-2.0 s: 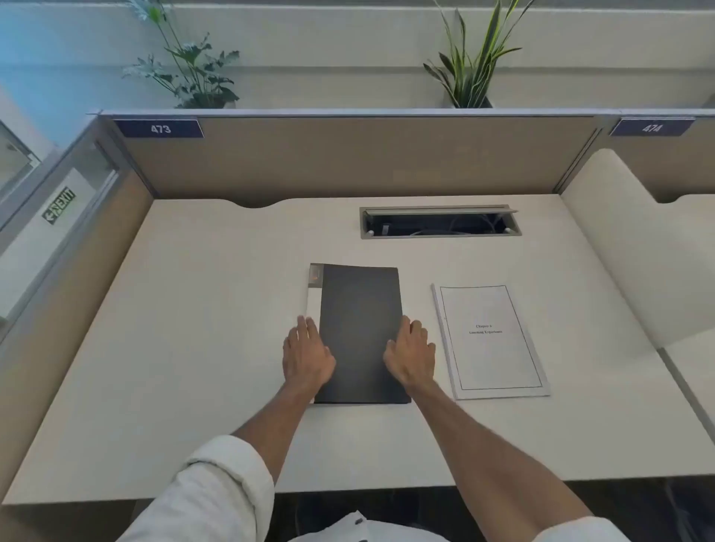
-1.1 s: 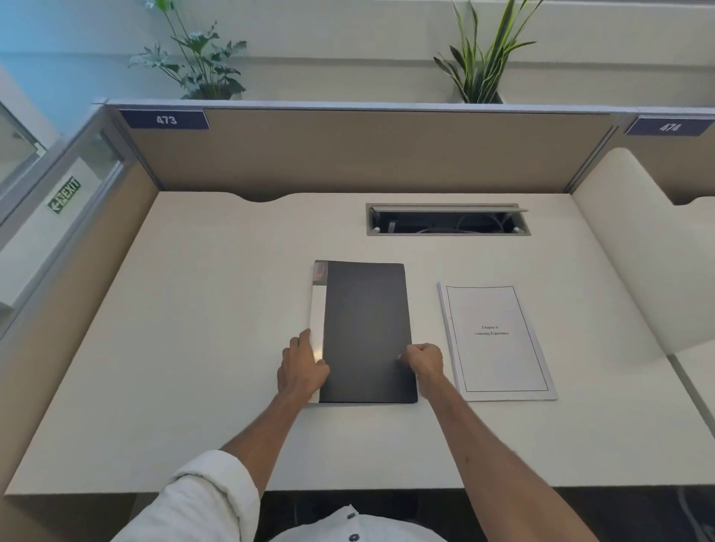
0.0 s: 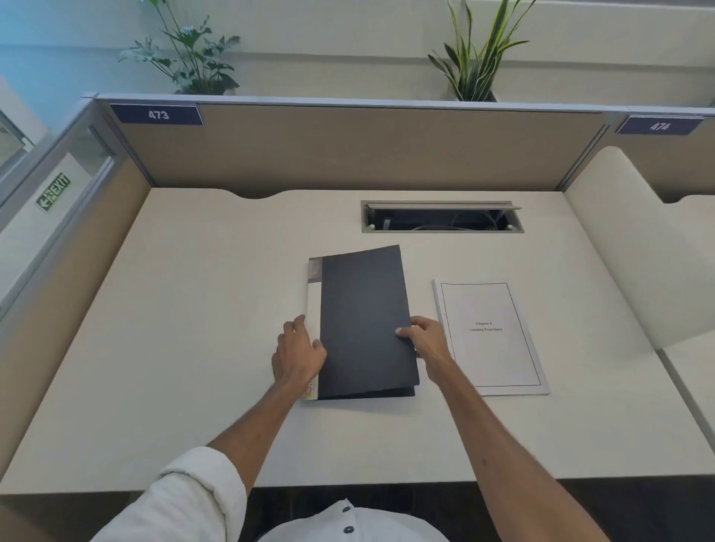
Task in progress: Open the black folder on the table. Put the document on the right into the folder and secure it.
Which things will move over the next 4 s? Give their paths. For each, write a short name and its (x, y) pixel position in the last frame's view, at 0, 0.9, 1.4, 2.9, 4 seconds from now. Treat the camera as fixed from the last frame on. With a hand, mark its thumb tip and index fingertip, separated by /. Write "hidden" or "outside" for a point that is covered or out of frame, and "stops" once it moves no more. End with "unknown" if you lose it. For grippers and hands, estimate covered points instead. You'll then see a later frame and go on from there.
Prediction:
black folder: (360, 323) (314, 322) (303, 329) (310, 329) (304, 330)
left hand: (316, 340)/(302, 318) (231, 274)/(232, 257) (221, 320)/(188, 296) (319, 332)/(304, 296) (313, 288)/(319, 286)
right hand: (402, 333)/(401, 331) (302, 341)/(298, 327) (328, 353)/(333, 320) (348, 332)/(355, 302) (350, 333)/(356, 304)

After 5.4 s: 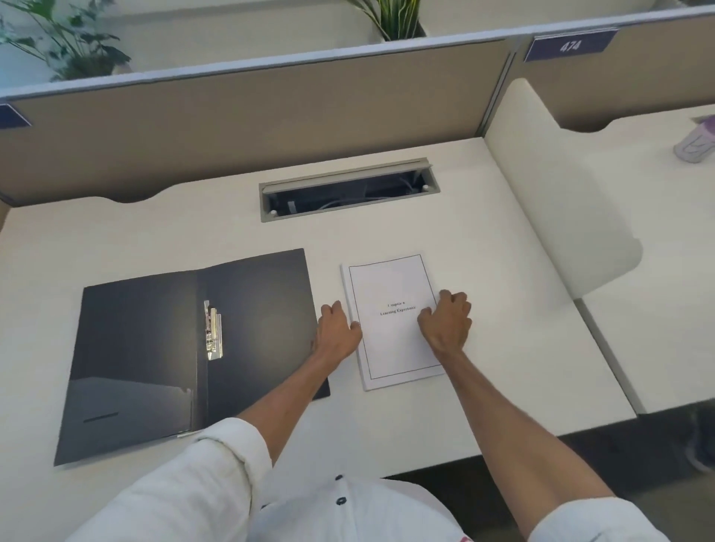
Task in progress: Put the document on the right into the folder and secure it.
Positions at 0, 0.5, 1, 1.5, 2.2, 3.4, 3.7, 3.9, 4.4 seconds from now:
white printed document: (394, 317) (399, 318) (398, 314) (367, 303) (260, 330) (255, 330) stops
left hand: (352, 323)/(340, 317) (359, 331)/(348, 309) (353, 329)/(351, 312) (327, 321)/(331, 314) (197, 368)/(207, 357) (199, 384)/(210, 375) (199, 386)/(209, 384) (205, 388)/(211, 381) (233, 409)/(212, 353)
right hand: (432, 314)/(441, 304) (435, 310)/(443, 301) (438, 308)/(436, 295) (406, 299)/(401, 292) (301, 328)/(294, 321) (297, 329)/(308, 318) (299, 328)/(308, 318) (300, 328)/(305, 319) (281, 302)/(285, 287)

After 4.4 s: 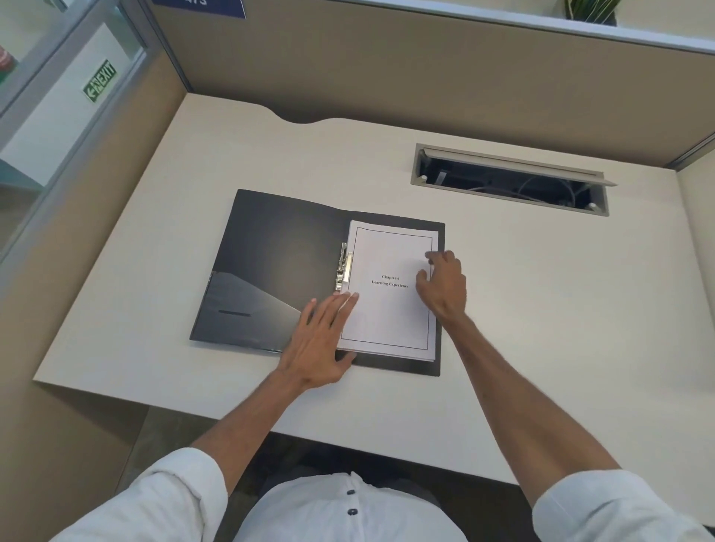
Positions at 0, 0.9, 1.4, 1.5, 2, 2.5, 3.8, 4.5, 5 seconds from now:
left hand: (356, 355)/(352, 297) (358, 353)/(373, 305) (358, 351)/(374, 307) (358, 351)/(373, 309) (336, 317)/(327, 290) (333, 324)/(336, 318) (330, 292)/(326, 273) (330, 260)/(341, 235) (335, 250)/(342, 243)
right hand: (426, 273)/(429, 259) (395, 234)/(394, 226) (394, 237)/(394, 226) (393, 238)/(394, 226) (435, 262)/(434, 252) (453, 328)/(442, 318) (394, 308)/(396, 275) (374, 300)/(381, 264) (374, 300)/(381, 264)

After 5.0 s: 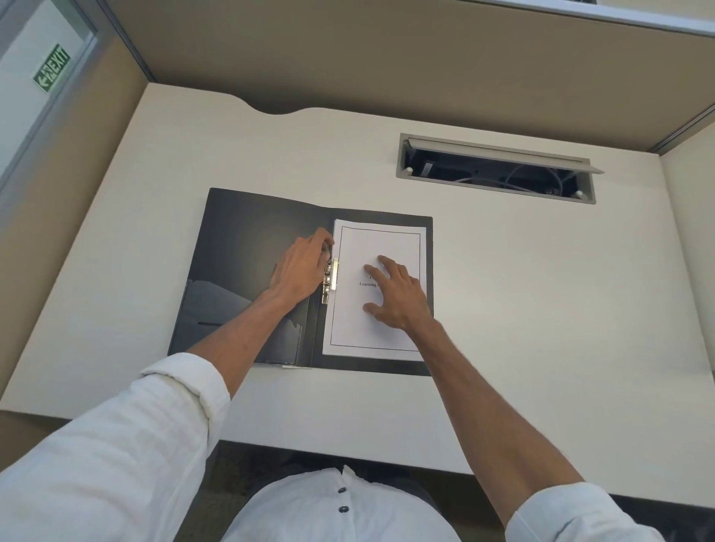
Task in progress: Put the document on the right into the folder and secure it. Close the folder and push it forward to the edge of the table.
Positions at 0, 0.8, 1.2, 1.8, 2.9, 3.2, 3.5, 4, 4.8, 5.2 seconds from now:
black folder: (313, 282) (313, 282) (313, 282) (313, 282) (301, 298) (323, 308) (368, 299) (394, 292) (384, 293) (359, 272)
left hand: (320, 252)/(327, 244) (326, 286)/(319, 259) (330, 296)/(309, 250) (278, 283)/(263, 251) (189, 264)/(201, 252) (263, 266)/(281, 249) (355, 304)/(364, 263) (351, 320)/(351, 283) (357, 324)/(357, 285) (335, 302)/(333, 264)
right hand: (364, 303)/(369, 264) (367, 304)/(371, 264) (367, 303)/(370, 264) (366, 303)/(370, 263) (255, 286)/(255, 255) (292, 256)/(291, 247) (390, 247)/(377, 272) (442, 306)/(450, 295) (388, 320)/(408, 285) (359, 299)/(378, 261)

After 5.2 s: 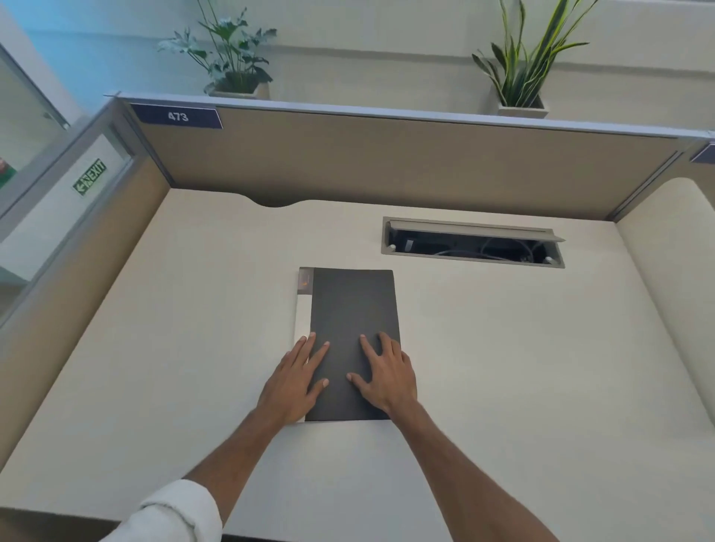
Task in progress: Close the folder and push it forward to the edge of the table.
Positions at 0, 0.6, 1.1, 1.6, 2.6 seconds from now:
black folder: (349, 342) (322, 291) (328, 262) (333, 250) (333, 246)
left hand: (326, 373)/(324, 336) (301, 319)/(298, 287) (306, 287)/(305, 258) (310, 272)/(310, 245) (314, 266)/(315, 241)
right hand: (349, 369)/(366, 331) (318, 312)/(337, 280) (321, 280)/(342, 253) (324, 266)/(346, 241) (336, 265)/(353, 242)

